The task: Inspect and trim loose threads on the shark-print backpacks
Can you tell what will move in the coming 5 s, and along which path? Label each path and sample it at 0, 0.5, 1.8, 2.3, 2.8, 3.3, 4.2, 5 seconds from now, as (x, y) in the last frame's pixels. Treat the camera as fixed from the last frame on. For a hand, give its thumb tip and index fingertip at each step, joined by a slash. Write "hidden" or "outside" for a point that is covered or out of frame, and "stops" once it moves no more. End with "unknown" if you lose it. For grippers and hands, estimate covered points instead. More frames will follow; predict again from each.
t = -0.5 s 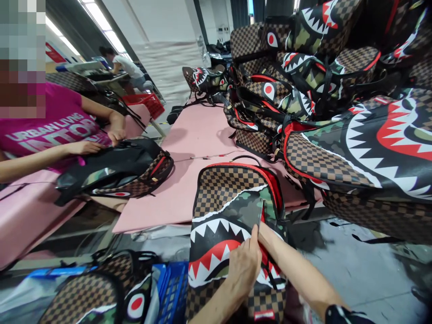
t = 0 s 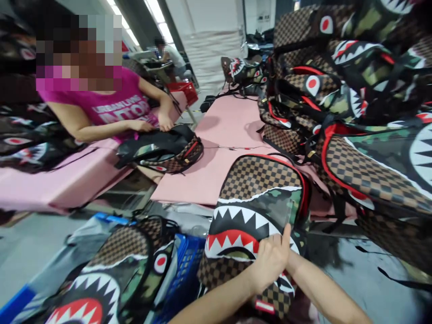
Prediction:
checkered camo shark-print backpack: (255, 229) (254, 229) (241, 232) (246, 240) (246, 238) (249, 242) (250, 239) (260, 235)
small dark thread snips: hidden hidden hidden hidden hidden (275, 214) (261, 209) (328, 245)
left hand: (275, 250)/(288, 228) (237, 185)/(237, 177) (227, 206)/(233, 203) (246, 223)/(243, 226) (244, 223)/(241, 223) (245, 224)/(240, 224) (231, 222)/(232, 225) unknown

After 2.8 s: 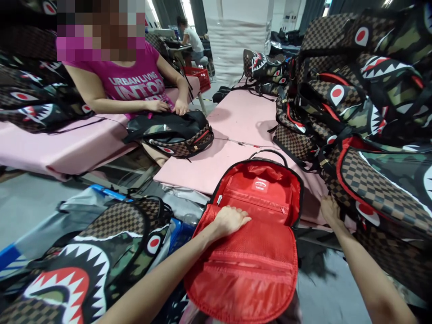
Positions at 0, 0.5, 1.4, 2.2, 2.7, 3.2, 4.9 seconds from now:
checkered camo shark-print backpack: (248, 234) (251, 239) (251, 235) (264, 233) (257, 239) (262, 228) (262, 248)
small dark thread snips: hidden (284, 216) (266, 208) (331, 255) (324, 264) (326, 245) hidden
left hand: (249, 219)/(245, 218) (250, 221)/(244, 220) (235, 216)/(235, 219) unknown
right hand: (325, 200)/(320, 199) (289, 208)/(284, 210) (264, 209)/(262, 208) (320, 249)/(311, 243) (310, 256)/(306, 243) (318, 251)/(318, 240) (303, 228)/(301, 231)

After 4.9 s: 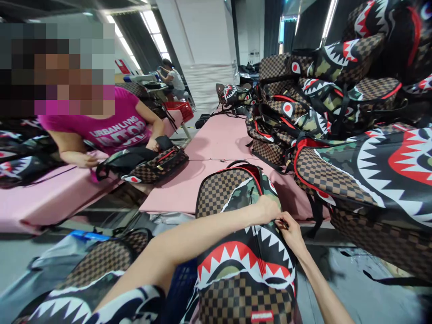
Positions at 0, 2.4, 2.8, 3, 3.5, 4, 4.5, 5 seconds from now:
checkered camo shark-print backpack: (244, 248) hidden (240, 214) (240, 213) (242, 205) stops
clear pen with black grip: hidden (218, 159) (232, 136) (261, 166) (276, 179) (270, 181) stops
right hand: (278, 221)/(277, 225) (218, 160)/(219, 160) (241, 141)/(242, 143) (267, 172)/(267, 171) (267, 182)/(267, 182) (262, 183)/(262, 184) stops

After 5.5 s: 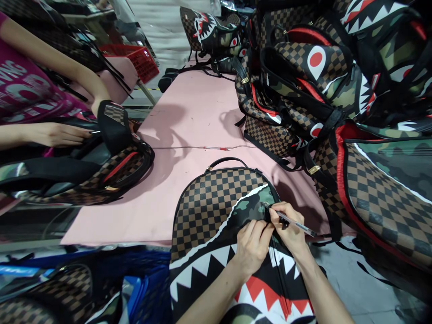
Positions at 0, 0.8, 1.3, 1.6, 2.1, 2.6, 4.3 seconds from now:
checkered camo shark-print backpack: (236, 252) (236, 252) (236, 251) (236, 251) (236, 251) (236, 251) outside
left hand: (267, 229)/(274, 225) (267, 230)/(273, 226) (268, 230)/(273, 228) (268, 229)/(273, 227) (267, 230)/(274, 226) (267, 230)/(273, 226) outside
right hand: (272, 210)/(272, 212) (273, 211)/(272, 214) (272, 213)/(271, 214) (272, 213)/(271, 215) (272, 212)/(271, 213) (272, 212)/(271, 214) (313, 297)/(299, 269)

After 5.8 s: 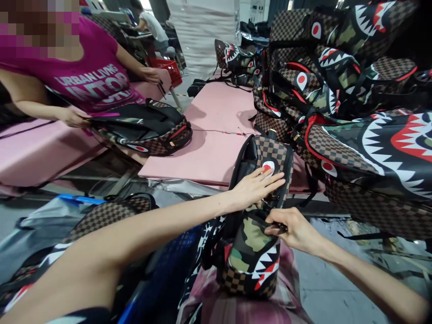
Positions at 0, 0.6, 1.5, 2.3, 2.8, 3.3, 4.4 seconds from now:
checkered camo shark-print backpack: (258, 216) (256, 214) (257, 204) (255, 206) (254, 210) (256, 200) (254, 201)
small dark thread snips: (278, 227) (278, 243) (279, 271) hidden hidden hidden (277, 222)
left hand: (265, 195)/(282, 185) (248, 236)/(246, 235) (236, 253)/(238, 260) (237, 247)/(243, 244) (233, 255)/(244, 248) (228, 257)/(242, 246) (229, 257)/(240, 249)
right hand: (266, 230)/(272, 233) (274, 238)/(269, 244) (267, 260)/(260, 266) (261, 216)/(258, 213) (256, 219)/(261, 221) (252, 218)/(255, 220) (270, 229)/(262, 211)

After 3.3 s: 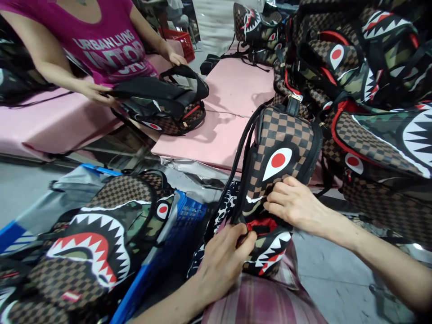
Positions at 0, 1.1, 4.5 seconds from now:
checkered camo shark-print backpack: (273, 189) (269, 190) (282, 170)
left hand: (240, 243)/(255, 234) (241, 243)/(252, 237) (275, 220)/(290, 223)
right hand: (268, 208)/(269, 210) (290, 223)/(281, 202) unknown

